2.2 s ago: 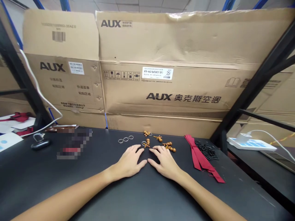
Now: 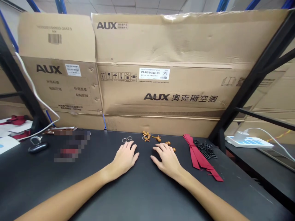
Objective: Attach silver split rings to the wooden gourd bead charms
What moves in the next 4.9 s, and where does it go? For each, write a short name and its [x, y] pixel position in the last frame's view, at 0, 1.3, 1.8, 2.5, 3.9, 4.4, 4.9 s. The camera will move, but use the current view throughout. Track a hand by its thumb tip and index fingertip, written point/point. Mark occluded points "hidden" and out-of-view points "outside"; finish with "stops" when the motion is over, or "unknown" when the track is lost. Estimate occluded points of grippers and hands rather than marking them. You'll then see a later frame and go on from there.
wooden gourd bead charm: [173, 149] [149, 161] [147, 164] [152, 160] stops
silver split ring: hidden [141, 156] [141, 156] [145, 159] stops
left hand: [138, 153]/[137, 147] [141, 156]/[138, 157] [142, 155]/[140, 158] [145, 157]/[145, 162] [145, 161]/[145, 164] stops
right hand: [153, 155]/[153, 149] [152, 160]/[147, 159] [150, 162]/[147, 162] [151, 160]/[151, 162] [149, 159]/[151, 163] [151, 158]/[152, 161] [151, 157]/[152, 161]

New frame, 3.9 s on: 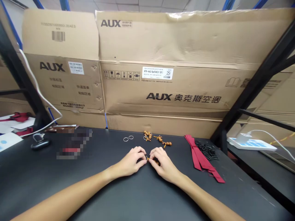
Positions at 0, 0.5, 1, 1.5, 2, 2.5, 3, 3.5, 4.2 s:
wooden gourd bead charm: [153, 160] [154, 159] [152, 158] [153, 159] [152, 158] [151, 158] [151, 159] [150, 158] [152, 144]
silver split ring: [147, 158] [147, 160] [147, 159] [146, 159] [147, 160] [147, 160] [147, 160] [147, 161] [146, 141]
left hand: [146, 160]/[146, 163] [147, 162]/[146, 164] [146, 162]/[147, 164] [146, 162]/[146, 163] [146, 163]/[146, 164] [145, 161]/[146, 165] [147, 164]/[146, 165] [146, 162]/[146, 164] [145, 161]/[143, 150]
right hand: [151, 159]/[152, 163] [152, 157]/[153, 161] [153, 156]/[153, 160] [152, 156]/[153, 160] [152, 156]/[154, 161] [152, 156]/[153, 160] [151, 157]/[153, 162] [153, 155]/[153, 158] [152, 159]/[152, 153]

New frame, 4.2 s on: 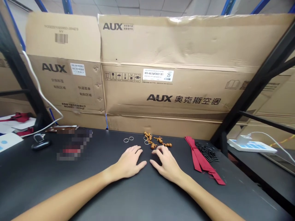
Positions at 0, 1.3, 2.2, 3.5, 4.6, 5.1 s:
wooden gourd bead charm: [168, 145] [168, 145] [165, 147] [156, 161] stops
silver split ring: [126, 140] [126, 140] [142, 151] [147, 159] stops
left hand: [145, 163]/[144, 152] [145, 162]/[145, 151] [142, 158]/[144, 157] [145, 158]/[145, 164] [148, 164]/[146, 167] [147, 163]/[147, 166]
right hand: [152, 160]/[152, 154] [150, 163]/[149, 152] [169, 150]/[163, 147] [151, 160]/[152, 162] stops

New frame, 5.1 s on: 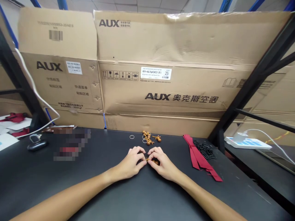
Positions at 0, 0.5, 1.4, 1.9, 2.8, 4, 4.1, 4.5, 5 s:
wooden gourd bead charm: [155, 161] [155, 162] [154, 161] [153, 158] [151, 145] stops
silver split ring: [146, 160] [146, 160] [146, 160] [145, 160] [142, 144] stops
left hand: [146, 162]/[145, 165] [145, 161]/[145, 165] [145, 162]/[144, 166] [144, 161]/[143, 163] [141, 157]/[142, 149] [141, 157]/[141, 148] unknown
right hand: [150, 160]/[150, 163] [149, 162]/[149, 163] [150, 161]/[150, 163] [151, 157]/[151, 156] [152, 158]/[151, 149] [151, 159]/[150, 149] [151, 159]/[150, 150] [153, 154]/[154, 146] [158, 147]/[158, 145]

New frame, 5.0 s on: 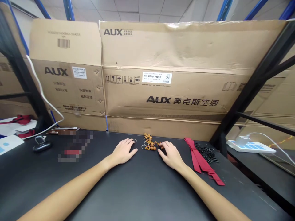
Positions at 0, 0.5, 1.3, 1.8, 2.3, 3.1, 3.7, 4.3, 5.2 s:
wooden gourd bead charm: [161, 147] [157, 156] [155, 158] [153, 159] [152, 159] [151, 167] [151, 167] [150, 159] [153, 159]
silver split ring: [134, 141] [139, 152] [146, 160] [146, 160] [146, 160] [146, 162] [147, 163] [147, 162] [147, 160]
left hand: [136, 149]/[135, 143] [138, 152]/[138, 154] [145, 159]/[145, 165] [144, 159]/[144, 164] [145, 159]/[144, 165] [146, 161]/[145, 166] [147, 161]/[146, 167] [146, 160]/[145, 165] [146, 164]/[147, 166]
right hand: [160, 149]/[159, 147] [158, 155]/[155, 154] [155, 157]/[153, 160] [151, 160]/[153, 165] [151, 158]/[150, 161] [148, 161]/[148, 163] [149, 160]/[148, 164] [149, 163]/[152, 161] [152, 160]/[152, 162]

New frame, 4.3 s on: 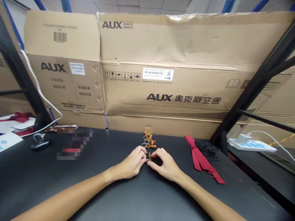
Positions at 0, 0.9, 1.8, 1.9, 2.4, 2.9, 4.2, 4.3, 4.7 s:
silver split ring: [147, 161] [147, 158] [147, 158] [147, 158] [147, 159] [147, 160] [148, 160] [147, 159] [144, 154]

